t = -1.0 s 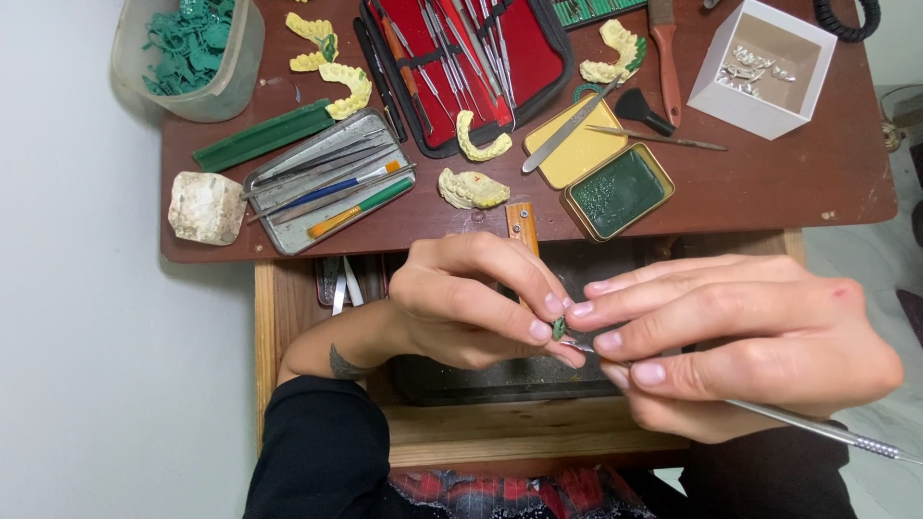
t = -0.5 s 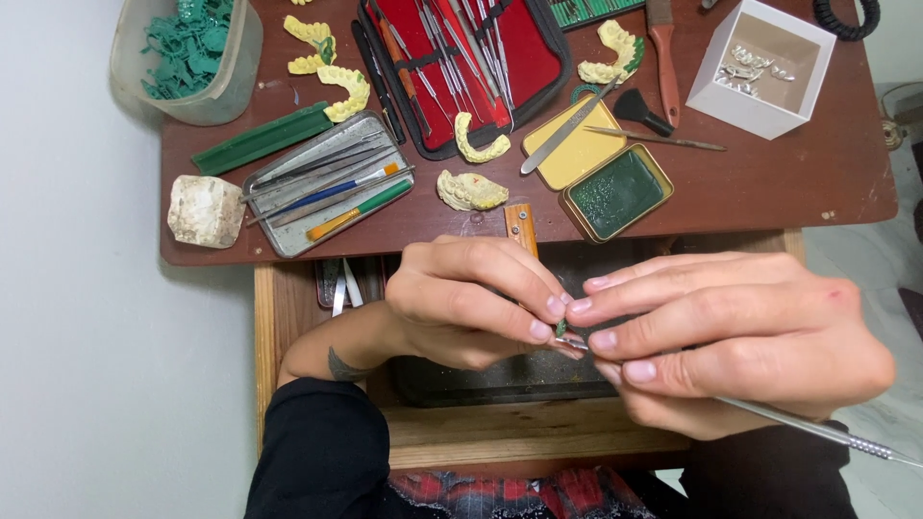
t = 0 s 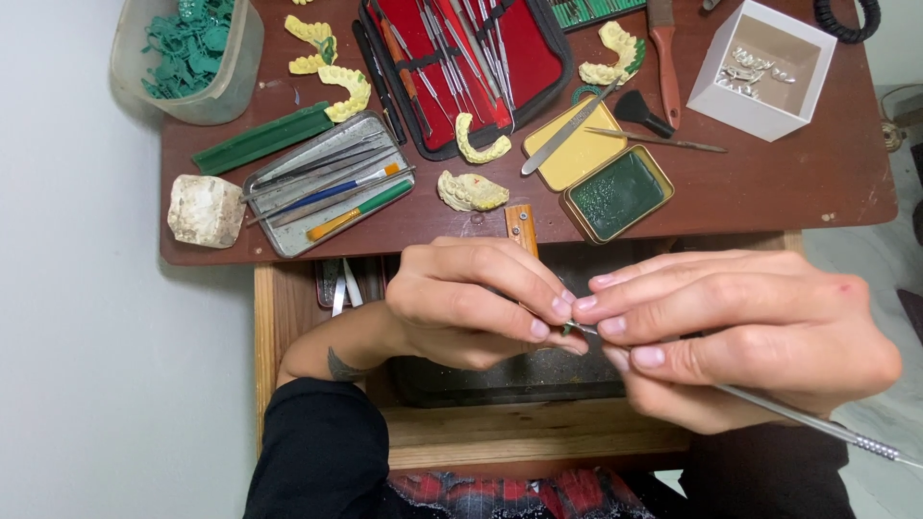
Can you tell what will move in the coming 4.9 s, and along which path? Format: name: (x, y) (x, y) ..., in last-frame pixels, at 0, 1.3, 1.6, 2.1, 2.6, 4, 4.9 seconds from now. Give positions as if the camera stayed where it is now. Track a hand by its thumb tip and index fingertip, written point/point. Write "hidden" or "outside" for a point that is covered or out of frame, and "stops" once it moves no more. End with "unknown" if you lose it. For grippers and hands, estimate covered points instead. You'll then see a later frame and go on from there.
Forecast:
left hand: (575, 345)/(548, 334) (571, 350)/(550, 325) (564, 342)/(554, 329) (580, 348)/(559, 330) (562, 332)/(554, 328) (566, 361)/(538, 330) (568, 354)/(548, 320)
right hand: (591, 358)/(635, 362) (587, 369)/(640, 376) (592, 366)/(635, 369) (594, 353)/(638, 360) (595, 347)/(640, 361) (584, 353)/(630, 365) (603, 386)/(634, 375)

